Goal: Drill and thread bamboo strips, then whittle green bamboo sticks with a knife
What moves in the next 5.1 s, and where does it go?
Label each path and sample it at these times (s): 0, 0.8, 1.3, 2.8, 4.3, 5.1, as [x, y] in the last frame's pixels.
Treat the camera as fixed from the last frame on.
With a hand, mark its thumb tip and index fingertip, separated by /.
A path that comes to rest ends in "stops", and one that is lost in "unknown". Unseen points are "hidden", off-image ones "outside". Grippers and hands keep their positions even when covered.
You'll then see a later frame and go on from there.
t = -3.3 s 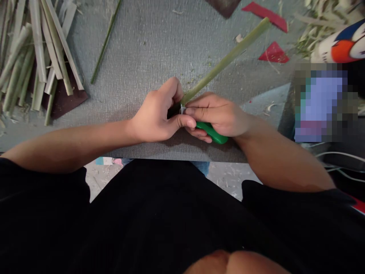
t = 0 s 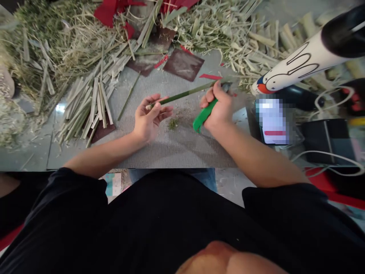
green bamboo stick: [184, 94] [126, 109] [154, 138] [162, 139] stops
green utility knife: [208, 110] [211, 93] [194, 127] [190, 136] stops
left hand: [160, 100]/[159, 99] [103, 54]/[106, 73] [171, 110]/[164, 112] [181, 132]/[171, 127] [177, 137]/[172, 129] [177, 131]/[173, 130]
right hand: [193, 80]/[203, 96] [221, 73]/[203, 84] [183, 103]/[182, 119] [172, 125]/[179, 139] stops

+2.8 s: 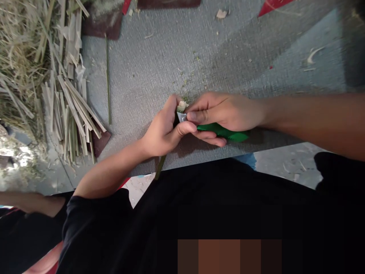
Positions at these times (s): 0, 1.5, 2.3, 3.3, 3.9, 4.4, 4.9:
left hand: [196, 124]/[178, 114] [192, 132]/[181, 116] [188, 124]/[183, 117] [201, 134]/[189, 123] [196, 139]/[185, 121] [200, 134]/[182, 118] [200, 136]/[182, 126]

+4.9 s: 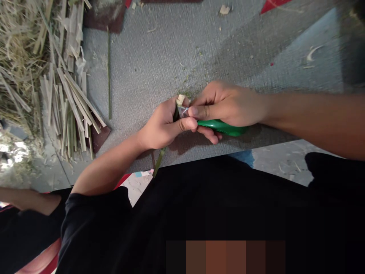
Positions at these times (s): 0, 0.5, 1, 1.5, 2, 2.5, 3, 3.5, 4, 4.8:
green bamboo stick: [167, 136] [172, 137] [173, 131] [173, 132] [172, 129] [170, 129] [170, 128] [169, 130] [170, 129] [172, 130]
green utility knife: [212, 124] [217, 103] [219, 114] [221, 119] [218, 120] [214, 119] [207, 121] [212, 116] [213, 116] [209, 118]
left hand: [203, 127]/[184, 120] [208, 127]/[191, 107] [195, 113]/[178, 103] [199, 128]/[185, 105] [200, 117]/[182, 103] [196, 113]/[180, 101] [192, 102]/[179, 99] [191, 107]/[178, 99] [195, 111]/[178, 98] [199, 112]/[179, 101]
right hand: [178, 115]/[196, 131] [180, 99]/[196, 106] [184, 98]/[199, 117] [180, 108]/[199, 126] [177, 104]/[192, 122] [173, 99]/[196, 120] [171, 95]/[192, 116] [170, 96]/[190, 116] [170, 94]/[191, 116] [172, 98]/[193, 117]

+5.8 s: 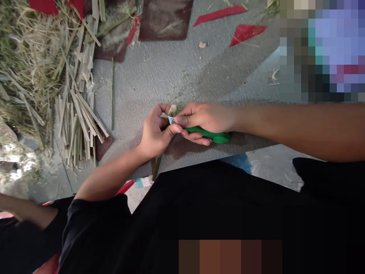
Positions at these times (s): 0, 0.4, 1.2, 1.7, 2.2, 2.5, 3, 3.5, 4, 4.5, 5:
green bamboo stick: [163, 143] [163, 145] [161, 144] [159, 142] [155, 141] [155, 139] [154, 140] [153, 139] stops
green utility knife: [200, 131] [197, 131] [188, 128] [191, 116] hidden hidden hidden hidden hidden hidden hidden
left hand: [185, 127]/[171, 117] [180, 120]/[166, 116] [173, 124]/[160, 124] [166, 109]/[149, 109] [162, 101]/[146, 104] [161, 100]/[145, 103] [160, 101]/[142, 103] [158, 99]/[140, 103] stops
right hand: [163, 123]/[184, 133] [159, 119]/[182, 131] [161, 119]/[180, 131] [168, 121]/[180, 124] outside outside outside outside outside outside outside

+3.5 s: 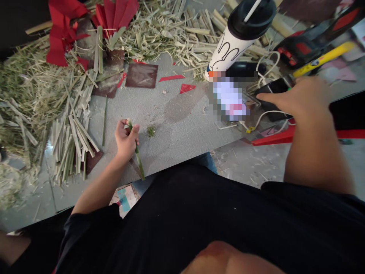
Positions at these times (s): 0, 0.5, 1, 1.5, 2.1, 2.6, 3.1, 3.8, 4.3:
right hand: [256, 97]/[288, 91] [254, 96]/[293, 87] [253, 98]/[294, 82] [246, 98]/[295, 84] [288, 87]/[300, 84] [257, 104]/[279, 94] [258, 102]/[277, 96] [254, 102]/[284, 87] [262, 97]/[301, 79]

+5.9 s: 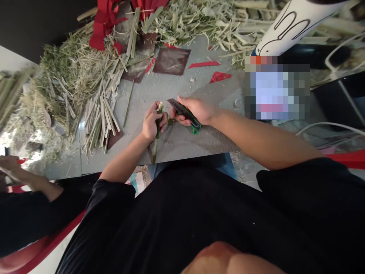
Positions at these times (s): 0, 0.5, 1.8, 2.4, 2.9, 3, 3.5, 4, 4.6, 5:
green utility knife: [185, 114] [187, 129] [183, 130] [185, 130] [185, 130] [185, 129] [185, 129] [186, 130] [181, 121] [181, 120]
white charging cable: [334, 125] [334, 125] [334, 125] [334, 125] [334, 125] [334, 125] [334, 125] [334, 125] [340, 126] [356, 133]
left hand: [165, 114]/[160, 110] [172, 124]/[166, 118] [175, 125]/[167, 121] [172, 125]/[168, 121] [175, 123]/[169, 121] [174, 122]/[168, 120] [178, 123]/[167, 119] [176, 117]/[166, 119] [172, 110]/[161, 113] [172, 110]/[161, 111]
right hand: [171, 94]/[173, 117] [168, 122]/[173, 130] [165, 119]/[179, 128] [163, 121]/[173, 129] [164, 123]/[175, 129] [163, 122]/[173, 128] [165, 112]/[176, 123] [163, 109]/[173, 128] [267, 131]/[291, 126] [281, 124]/[291, 129]

